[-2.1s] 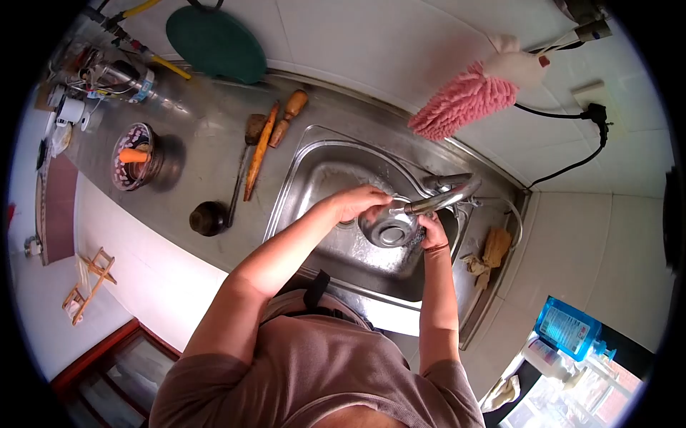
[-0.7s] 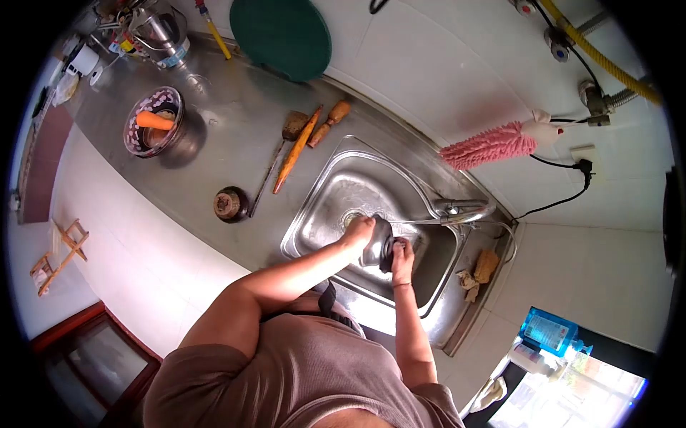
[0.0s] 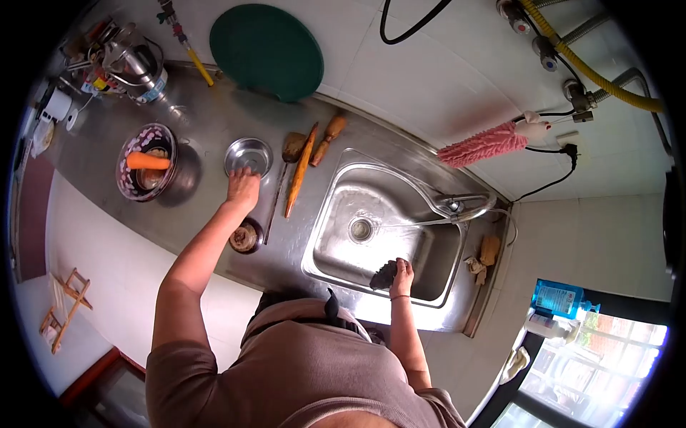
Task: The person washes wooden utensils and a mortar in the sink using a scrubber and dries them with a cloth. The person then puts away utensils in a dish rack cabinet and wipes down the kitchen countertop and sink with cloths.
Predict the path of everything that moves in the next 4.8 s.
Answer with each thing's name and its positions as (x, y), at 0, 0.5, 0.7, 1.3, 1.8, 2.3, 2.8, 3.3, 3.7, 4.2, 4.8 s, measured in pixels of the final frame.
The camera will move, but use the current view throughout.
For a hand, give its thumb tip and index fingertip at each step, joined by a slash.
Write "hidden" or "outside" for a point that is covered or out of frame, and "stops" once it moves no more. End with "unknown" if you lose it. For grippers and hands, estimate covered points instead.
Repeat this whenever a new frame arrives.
steel wool scrubber: (384, 275) (389, 289) (398, 276) (411, 242) (420, 246) (419, 259) (418, 255) (417, 251) (416, 250) (401, 247) (421, 228)
wooden pestle: (328, 139) (331, 134) (357, 157) (409, 242) (432, 237) (429, 234) (416, 219) (392, 187) (346, 137) (339, 145) (339, 145)
tapered wooden rolling pin: (301, 169) (301, 169) (301, 169) (301, 169) (301, 169) (301, 169) (301, 169) (301, 169) (301, 169) (306, 173) (409, 236)
left hand: (254, 184)/(258, 180) (328, 146)/(326, 140) (359, 168)/(351, 166) (400, 253)/(401, 247) (424, 246)/(424, 242) (436, 243)/(432, 236) (422, 219)/(424, 221) (401, 182)/(398, 184) (354, 143)/(347, 138) (307, 205)/(296, 194) (388, 264)/(389, 249)
right hand: (401, 260)/(396, 258) (408, 277)/(406, 275) (418, 267)/(415, 265) (408, 223)/(411, 218) (435, 217)/(423, 214) (422, 234)/(420, 223) (418, 246)/(432, 224) (418, 254)/(418, 239) (410, 257)/(421, 238) (398, 244)/(411, 231) (425, 205)/(426, 200)

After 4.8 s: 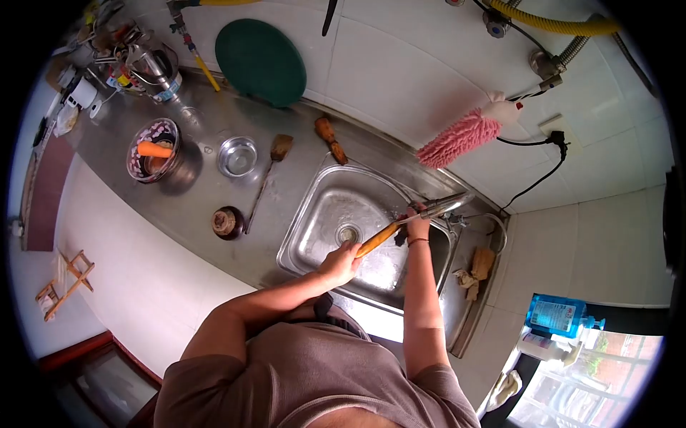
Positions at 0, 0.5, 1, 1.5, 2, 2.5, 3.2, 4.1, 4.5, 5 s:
steel wool scrubber: (403, 232) (380, 256) (399, 233) (383, 275) (408, 217) (349, 149) (384, 218) (386, 241) (388, 232) (336, 232)
tapered wooden rolling pin: (383, 234) (387, 231) (391, 218) (377, 214) (395, 189) (331, 139) (320, 127) stops
long-handled metal spatula: (266, 180) (266, 180) (266, 180) (266, 180) (266, 180) (269, 178) (364, 232) (398, 220) (383, 217) (314, 190)
left hand: (357, 260)/(359, 245) (373, 252)/(372, 248) (396, 196)/(394, 200) (387, 185)/(384, 193) (313, 198)/(313, 195) (261, 203)/(261, 198) (334, 244)/(332, 245) (367, 244)/(366, 237) (386, 201)/(379, 204) (290, 193)/(270, 172)
right hand: (408, 208)/(409, 204) (380, 233)/(384, 225) (385, 240)/(400, 229) (371, 258)/(375, 247) (395, 222)/(404, 211) (345, 154)/(348, 145) (397, 208)/(396, 193) (393, 215)/(394, 212) (376, 234)/(383, 231) (327, 238)/(335, 234)

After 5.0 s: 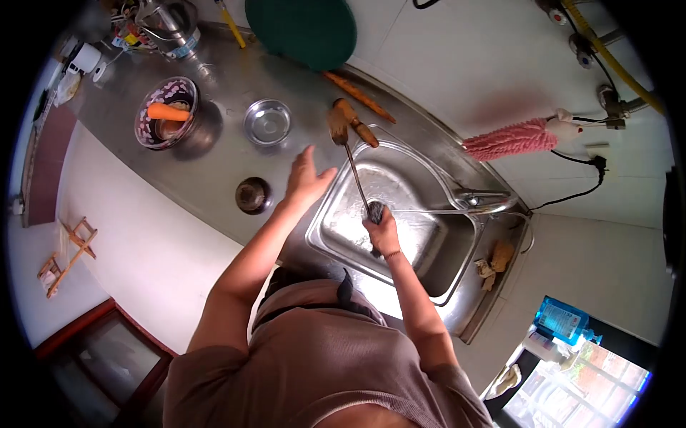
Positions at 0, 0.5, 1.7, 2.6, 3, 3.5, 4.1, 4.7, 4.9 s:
steel wool scrubber: (375, 214) (335, 163) hidden hidden hidden (447, 234) (435, 202) (464, 223) (466, 218)
long-handled metal spatula: (353, 166) (302, 125) stops
dark brown mortar: (253, 195) (255, 193) (412, 208) (417, 210) (413, 207) (425, 217) (424, 229) (440, 214) (433, 217)
left hand: (332, 170)/(309, 145) (261, 193)/(247, 175) (416, 192)/(425, 207) (426, 193)/(427, 205) (423, 190)/(422, 205) (427, 199)/(430, 210) (439, 220)/(434, 221) (438, 207)/(452, 211) (429, 209)/(443, 214)
right hand: (365, 220)/(374, 216) (326, 165)/(336, 152) (423, 230)/(430, 223) (424, 239)/(427, 229) (423, 235)/(428, 224) (445, 244)/(439, 235) (447, 219)/(443, 211) (454, 241)/(471, 234) (475, 233)/(477, 221)

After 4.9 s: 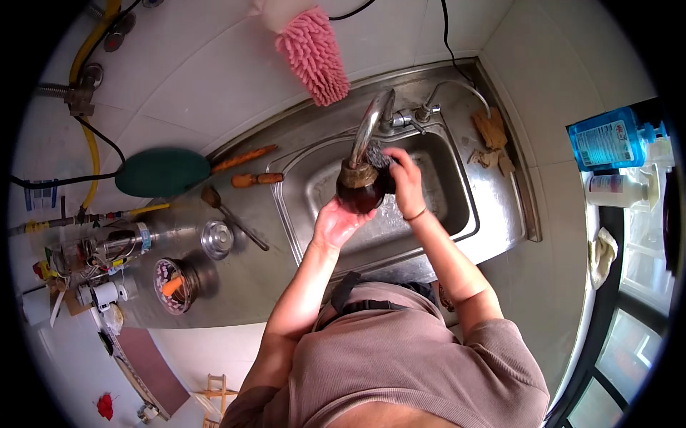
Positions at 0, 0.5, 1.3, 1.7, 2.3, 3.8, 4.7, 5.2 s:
steel wool scrubber: (379, 158) (384, 205) (362, 198) (369, 178) (362, 113) hidden hidden hidden
dark brown mortar: (360, 186) (353, 200) (350, 190) (325, 213) (280, 217) (332, 251) (335, 245) (359, 252)
white drying cloth: (601, 258) (601, 258) (601, 258) (601, 258) (601, 258) (601, 258) (605, 256) (456, 234)
left hand: (339, 190)/(356, 180) (334, 182)/(354, 186) (323, 181)/(348, 169) (303, 199)/(315, 196) (274, 218)/(249, 208) (325, 266)/(307, 230) (327, 252)/(309, 217) (357, 257)/(337, 224)
right hand: (393, 166)/(385, 153) (369, 177)/(357, 186) (351, 211)/(358, 200) (367, 184)/(372, 178) (392, 142)/(405, 133) (354, 247)/(341, 239) (607, 271)/(608, 272) (463, 276)/(468, 253)

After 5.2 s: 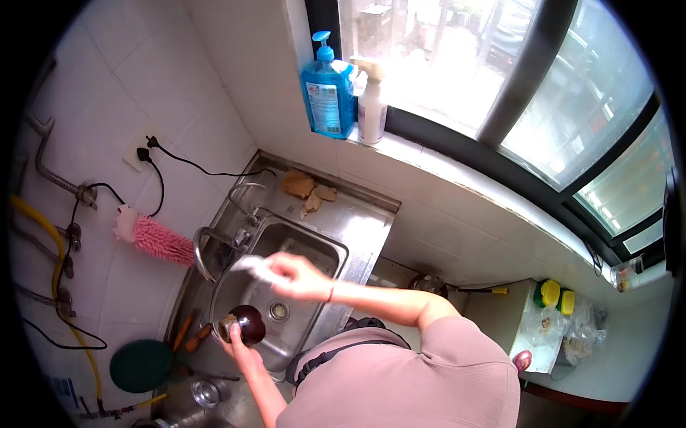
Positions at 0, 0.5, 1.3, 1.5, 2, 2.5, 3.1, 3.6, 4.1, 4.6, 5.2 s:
dark brown mortar: (242, 325) (231, 333) (214, 322) (212, 324) (201, 336) (207, 348) (201, 350) (196, 347) (204, 346) (215, 347) (221, 402)
white drying cloth: (257, 270) (233, 325) (251, 318) (251, 320) (214, 311) (225, 319) (214, 341) (216, 318) (246, 356) (236, 347) (228, 340)
left hand: (235, 327)/(222, 319) (233, 325)/(218, 315) (202, 330)/(212, 311) (207, 334)/(201, 320) (196, 338)/(193, 324) (220, 355)/(194, 332) (199, 347)/(193, 332) (183, 356)/(187, 334) (189, 350)/(194, 335) (202, 350)/(208, 338) (213, 409)/(215, 397)
right hand: (272, 286)/(266, 272) (221, 314)/(218, 313) (233, 299)/(224, 300) (233, 302)/(224, 306) (222, 328)/(206, 309) (202, 316)/(195, 325) (211, 348)/(190, 328) (219, 326)/(206, 313) (234, 352)/(214, 353) (246, 346)/(234, 350) (227, 342)/(219, 336)

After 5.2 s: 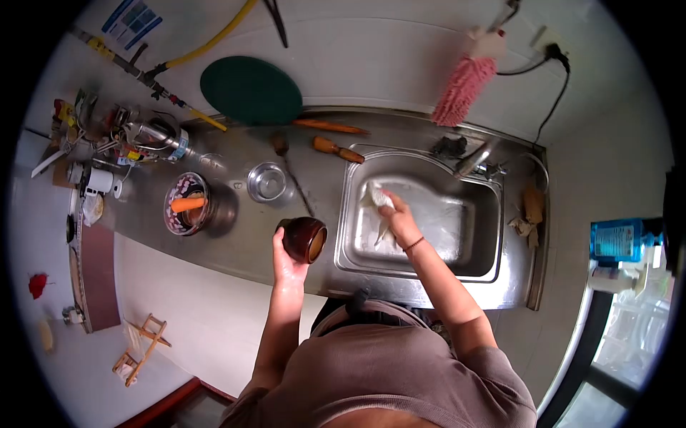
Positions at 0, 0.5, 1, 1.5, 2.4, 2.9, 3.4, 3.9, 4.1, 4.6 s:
wooden pestle: (337, 150) (329, 144) (324, 175) (341, 220) (385, 266) (376, 251) (342, 241) (255, 273) (241, 271) (192, 283)
dark brown mortar: (303, 239) (281, 244) (279, 239) stops
white drying cloth: (377, 204) (334, 147) (330, 192) (350, 245) (409, 233) (395, 232) (353, 267) (277, 284) (264, 287) (312, 272)
left hand: (280, 228)/(296, 220) (267, 237)/(284, 233) (276, 237)/(288, 232) (323, 247)/(328, 249) (377, 268)/(402, 278) (381, 271)/(372, 265) (325, 266)/(343, 245) (263, 268)/(272, 266) (247, 269)/(260, 265) (200, 274)/(201, 275)
right hand: (380, 210)/(378, 192) (336, 153)/(335, 135) (329, 178)/(328, 174) (347, 221)/(343, 219) (418, 210)/(385, 199) (394, 229)/(391, 212) (340, 271)/(351, 233) (276, 292)/(270, 265) (261, 299)/(257, 263) (305, 276)/(313, 254)

